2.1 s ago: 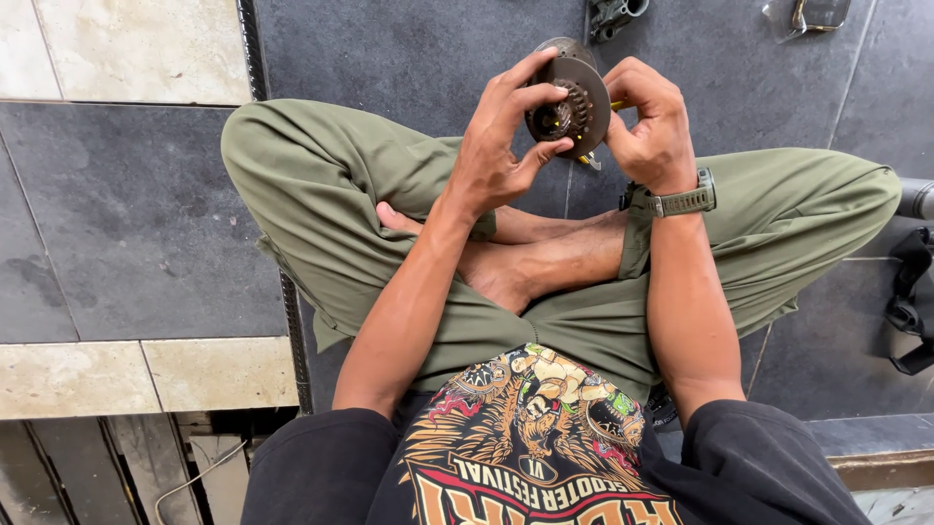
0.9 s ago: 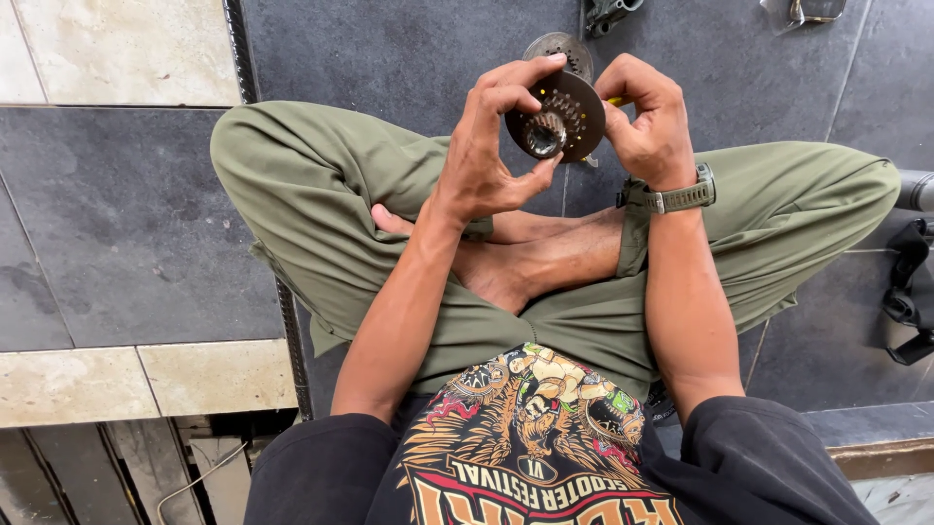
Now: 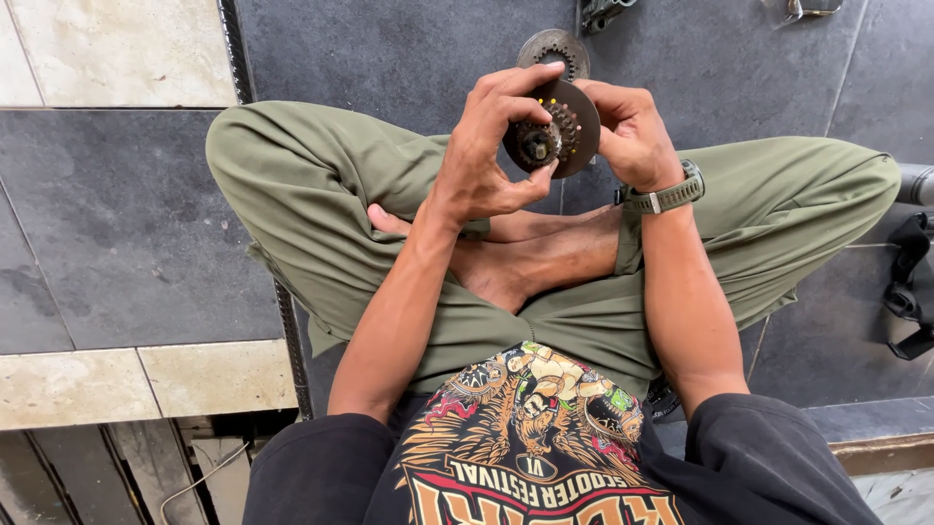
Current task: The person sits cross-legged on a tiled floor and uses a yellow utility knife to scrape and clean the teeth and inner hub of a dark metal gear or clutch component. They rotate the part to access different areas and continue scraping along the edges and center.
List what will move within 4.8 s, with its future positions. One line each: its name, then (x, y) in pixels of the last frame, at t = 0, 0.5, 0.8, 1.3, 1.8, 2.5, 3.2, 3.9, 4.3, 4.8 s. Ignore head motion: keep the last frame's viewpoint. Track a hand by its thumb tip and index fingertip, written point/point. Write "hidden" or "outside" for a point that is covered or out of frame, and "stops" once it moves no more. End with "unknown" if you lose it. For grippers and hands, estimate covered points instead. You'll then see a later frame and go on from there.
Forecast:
dark metal clutch gear with disc: (552, 131) (566, 117) (568, 113) (563, 109) (557, 118) (554, 132) (555, 134) (526, 104) (514, 104) (509, 98)
yellow-handled wire brush: (573, 110) (553, 117) (550, 118) (545, 119) (548, 120) (578, 112) (607, 104) (613, 66) (616, 70) (623, 68)
left hand: (543, 162)/(545, 122) (557, 143)/(556, 95) (558, 139)/(559, 86) (566, 134)/(539, 94) (554, 146)/(552, 100) (540, 163)/(553, 121) (538, 166)/(553, 129) (534, 126)/(531, 84) (537, 113)/(513, 72) (540, 101)/(508, 75)
right hand: (568, 121)/(562, 126) (583, 110)/(565, 109) (583, 103)/(562, 93) (574, 107)/(562, 101) (571, 109)/(571, 122) (573, 120)/(570, 131) (598, 109)/(597, 118) (619, 86)/(625, 66) (625, 108)/(619, 80) (635, 86)/(656, 62)

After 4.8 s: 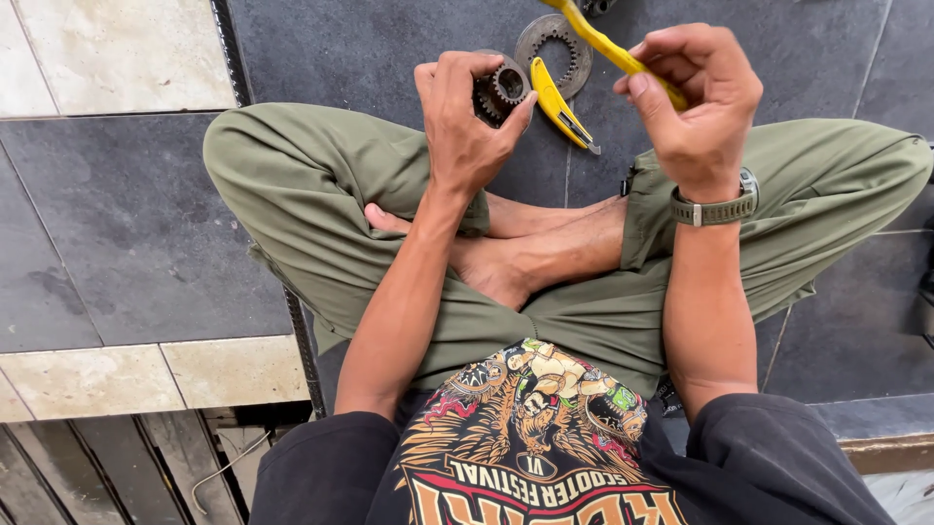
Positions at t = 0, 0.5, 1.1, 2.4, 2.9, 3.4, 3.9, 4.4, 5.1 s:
dark metal clutch gear with disc: (502, 90) (507, 90) (514, 91) (519, 93) (522, 96) (525, 98) (523, 107) (524, 100) (521, 88)
yellow-handled wire brush: (619, 55) (636, 63) (614, 104) (584, 122) (574, 120) (683, 91) (643, 99) (638, 82) (621, 111)
left hand: (535, 93)/(500, 67) (540, 95)/(503, 68) (546, 100)/(507, 73) (551, 109)/(512, 79) (555, 114)/(513, 85) (555, 111)/(516, 80) (545, 107)/(518, 62) stops
right hand: (633, 74)/(654, 48) (666, 58)/(725, 50) (619, 107)/(633, 96) (576, 128)/(589, 116) (567, 127)/(576, 111) (719, 100)/(722, 93) (650, 105)/(659, 87) (640, 90)/(650, 77) (624, 104)/(618, 107)

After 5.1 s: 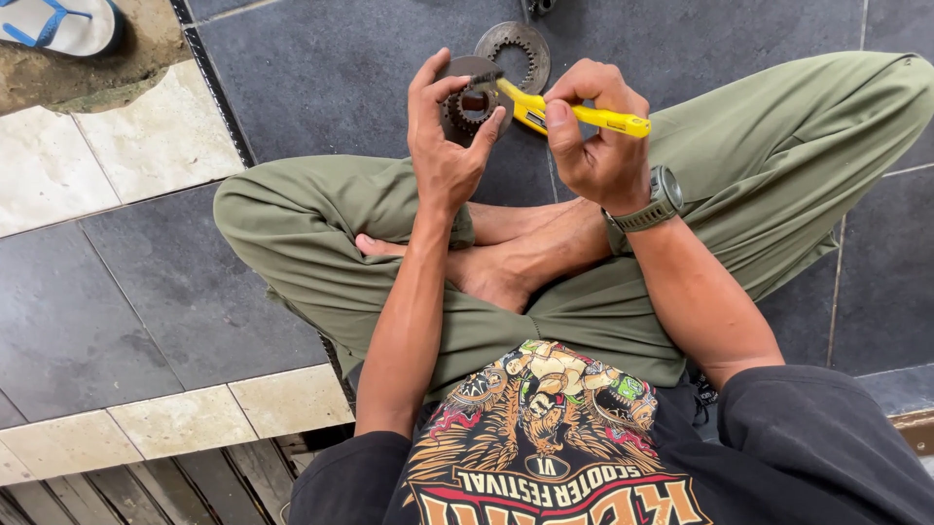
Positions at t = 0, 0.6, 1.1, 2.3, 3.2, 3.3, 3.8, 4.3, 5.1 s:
yellow-handled wire brush: (558, 108) (525, 122) (527, 125) (521, 128) stops
left hand: (499, 110)/(467, 80) (500, 114)/(463, 92) (505, 116)/(461, 93) (507, 120)/(461, 97) (498, 119)/(446, 96) (501, 122)/(448, 96) (503, 120)/(451, 97) (501, 118)/(447, 96) (498, 118)/(442, 93)
right hand: (557, 101)/(556, 104) (510, 116)/(508, 111) (515, 119)/(513, 119) (508, 124)/(508, 120) (500, 127)/(499, 116) stops

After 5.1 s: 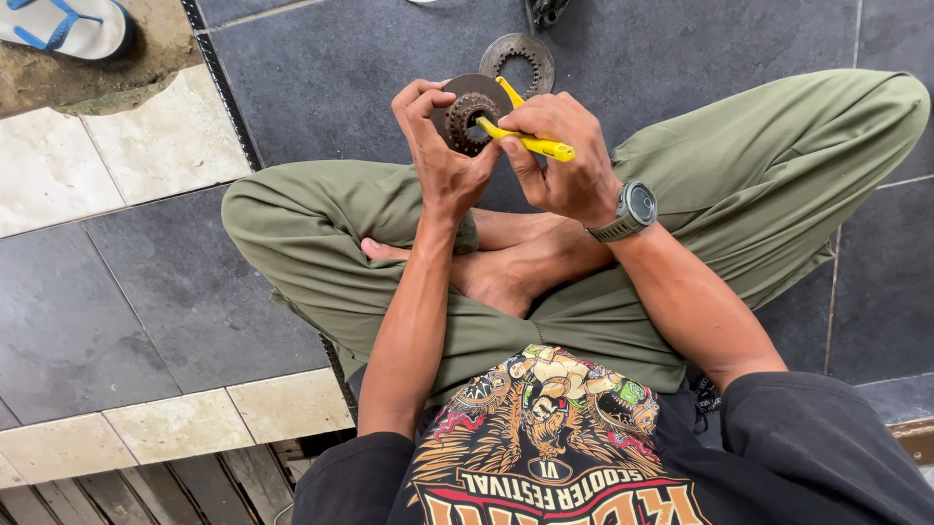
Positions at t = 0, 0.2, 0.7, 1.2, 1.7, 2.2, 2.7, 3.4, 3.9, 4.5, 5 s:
right hand: (508, 140)/(504, 128) (522, 141)/(515, 129) (513, 140)/(506, 131) (503, 139)/(501, 126) (516, 141)/(513, 125) (513, 145)/(507, 124) (506, 141)/(499, 113) (517, 141)/(514, 112) (516, 142)/(509, 107) (513, 139)/(513, 109) (521, 146)/(516, 114)

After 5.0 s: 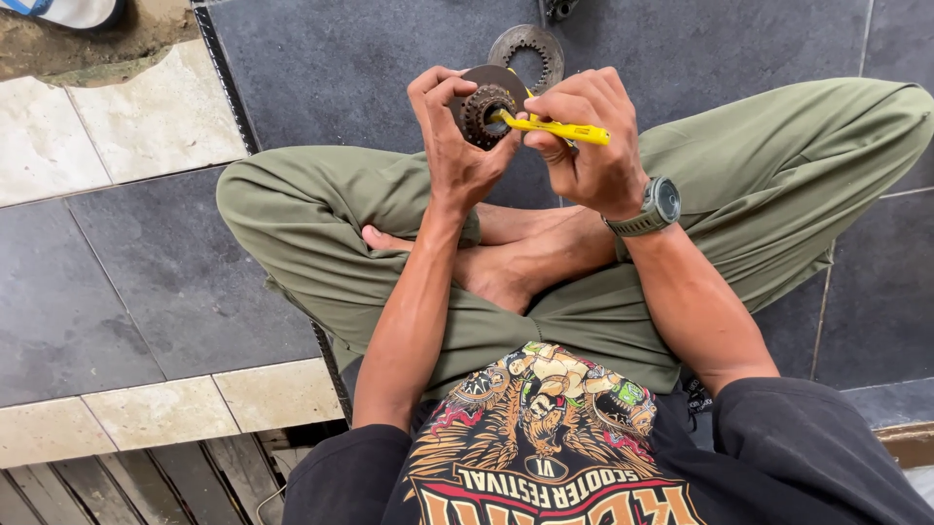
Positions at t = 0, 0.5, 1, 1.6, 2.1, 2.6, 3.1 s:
yellow-handled wire brush: (549, 127) (538, 125) stops
right hand: (534, 139)/(530, 106) (519, 131)/(516, 94) (513, 138)/(506, 105) (524, 133)/(522, 109) (526, 137)/(525, 113) (526, 138)/(522, 115) (520, 134)/(517, 99)

